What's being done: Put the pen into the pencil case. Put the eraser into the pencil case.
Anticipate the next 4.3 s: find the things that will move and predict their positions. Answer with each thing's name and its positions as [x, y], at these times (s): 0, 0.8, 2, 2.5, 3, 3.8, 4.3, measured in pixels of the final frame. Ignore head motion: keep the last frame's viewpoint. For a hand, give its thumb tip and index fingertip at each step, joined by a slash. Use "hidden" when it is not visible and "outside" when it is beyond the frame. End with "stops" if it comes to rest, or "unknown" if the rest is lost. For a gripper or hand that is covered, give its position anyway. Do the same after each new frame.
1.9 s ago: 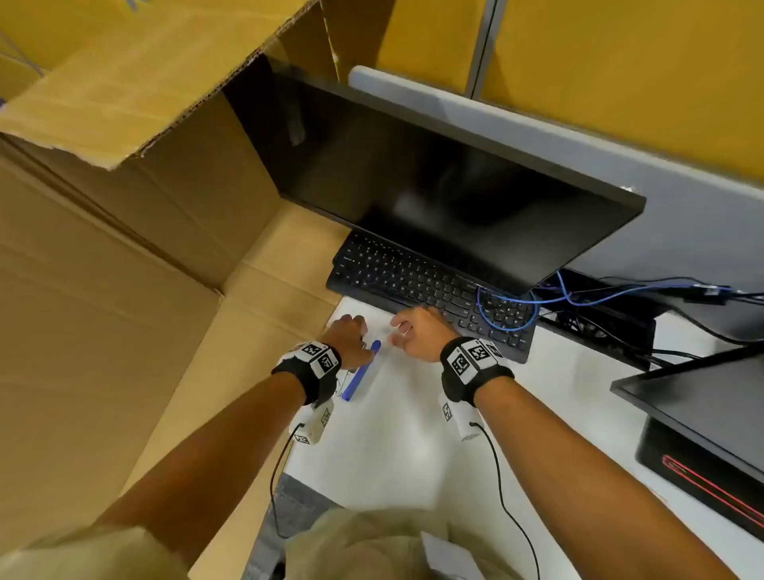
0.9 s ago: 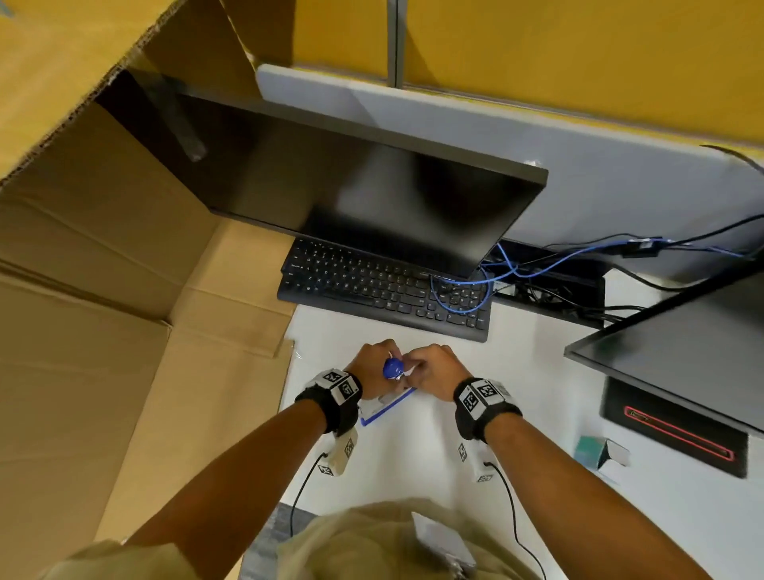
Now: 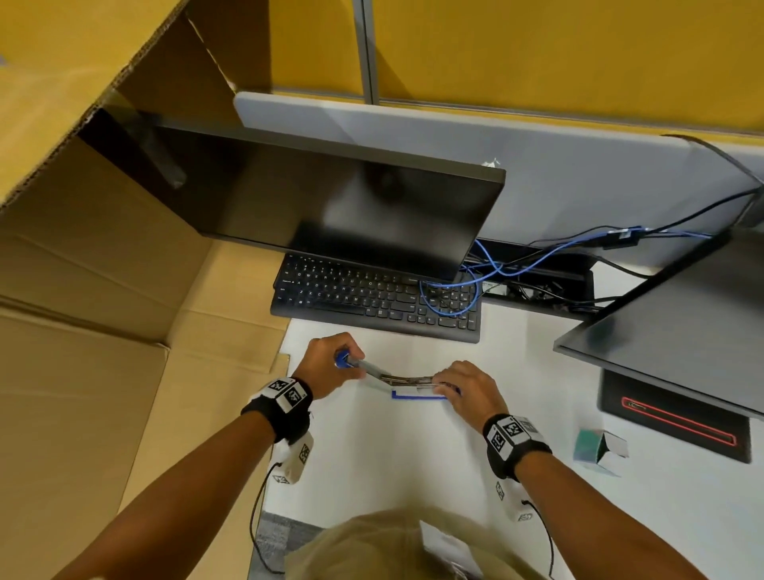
small teal and white staple box: [599, 448] [599, 448] [599, 448] [520, 429] [448, 421] [431, 413] [428, 415]
left hand: [362, 373]/[359, 361] [355, 387]/[352, 378] [548, 442]/[567, 409] [502, 433]/[514, 402] [442, 429]/[455, 404] [423, 426]/[424, 404] [423, 425]/[431, 406]
right hand: [437, 386]/[435, 384] [449, 399]/[438, 387] [579, 449]/[623, 423] [511, 446]/[530, 405] [439, 437]/[445, 395] [445, 433]/[436, 420] [447, 417]/[437, 412]

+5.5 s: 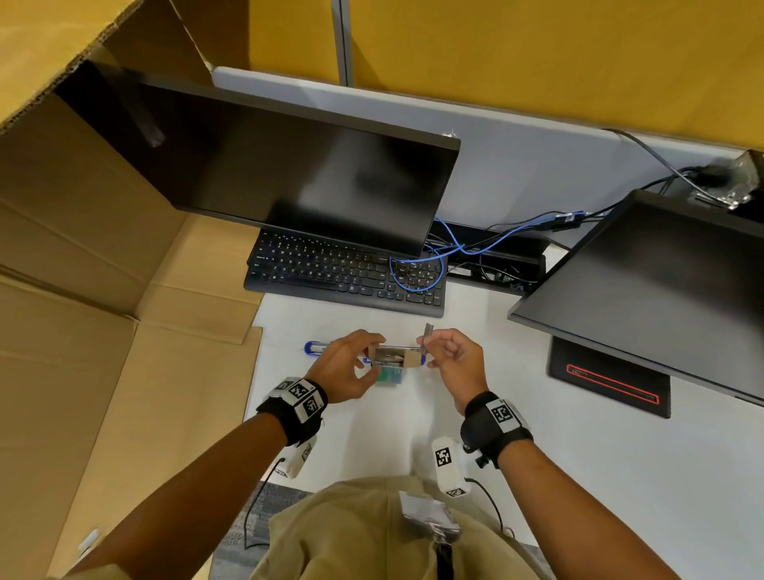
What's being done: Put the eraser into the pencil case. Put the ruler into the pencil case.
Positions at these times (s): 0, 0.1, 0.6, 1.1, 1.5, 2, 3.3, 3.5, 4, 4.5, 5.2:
small teal and white staple box: [392, 362] [382, 352] [370, 310] [369, 317] [374, 319] [374, 322] stops
strip of metal staples: [427, 334] [425, 334] [418, 357] [428, 365] [417, 355] [400, 349] stops
left hand: [380, 369]/[384, 339] [373, 358]/[375, 331] [362, 321]/[353, 312] [372, 331]/[374, 297] [367, 323]/[377, 315] [370, 329]/[375, 318] [387, 353]/[384, 360] [384, 359]/[382, 364] [385, 352]/[386, 359] [388, 353]/[387, 354] [389, 353]/[387, 342]
right hand: [430, 343]/[428, 342] [429, 343]/[426, 337] [427, 365]/[418, 351] [424, 366]/[410, 357] [416, 361]/[409, 346] [402, 358]/[394, 346] [412, 358]/[414, 354] [413, 359]/[413, 356] [409, 355]/[411, 356] [410, 354]/[409, 351] [413, 352]/[414, 348]

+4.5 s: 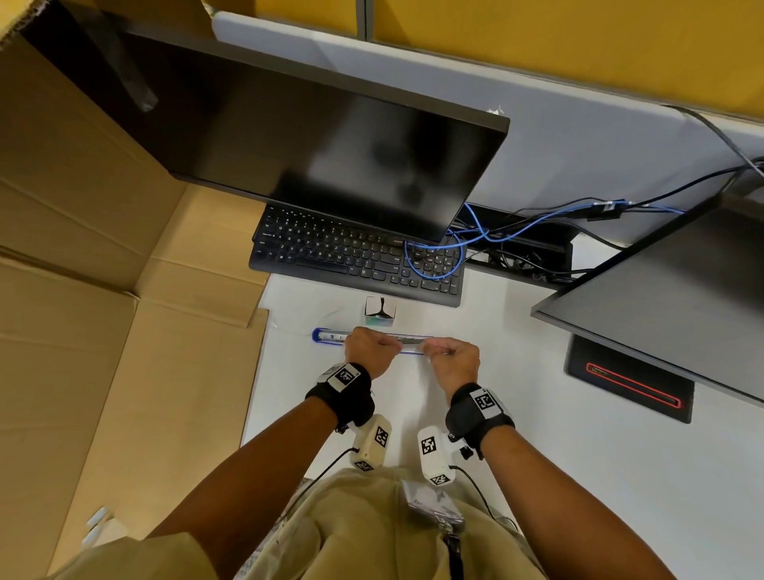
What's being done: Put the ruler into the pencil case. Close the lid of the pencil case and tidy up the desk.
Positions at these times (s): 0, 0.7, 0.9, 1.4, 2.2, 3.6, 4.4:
blue and silver stapler: [372, 340] [372, 340] [372, 340] [372, 340] [372, 341] [379, 344] [405, 362]
left hand: [401, 344]/[399, 345] [402, 345]/[400, 332] [403, 344]/[403, 339] [408, 342]/[405, 340] [400, 352]/[403, 340] [329, 346]/[329, 327] [366, 357]/[368, 332]
right hand: [424, 346]/[423, 344] [427, 344]/[428, 341] [427, 343]/[428, 341] [429, 343]/[429, 343] [420, 344]/[423, 346] [432, 358]/[419, 342] [438, 368]/[422, 354]

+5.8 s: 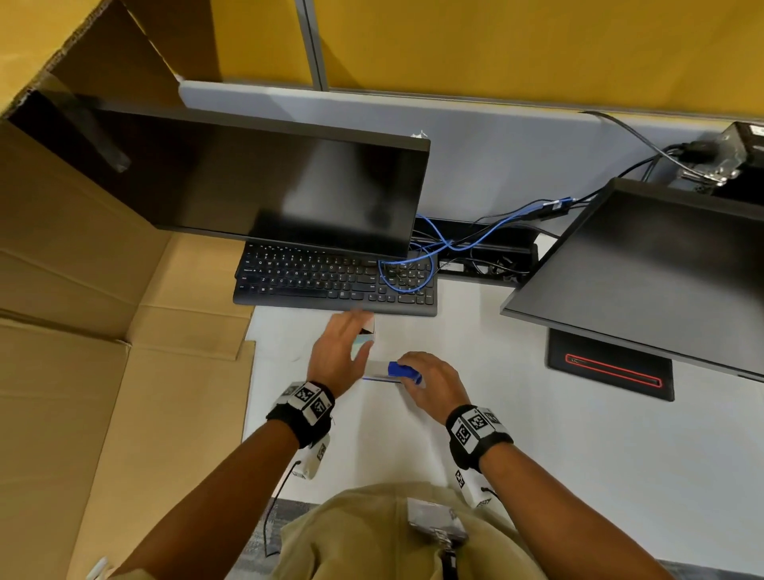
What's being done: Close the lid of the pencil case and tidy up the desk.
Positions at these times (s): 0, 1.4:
blue and silver stapler: [393, 372] [432, 343]
small teal and white staple box: [364, 330] [316, 327]
left hand: [371, 344]/[370, 317] [305, 334]/[312, 312]
right hand: [404, 380]/[400, 363] [456, 350]/[451, 335]

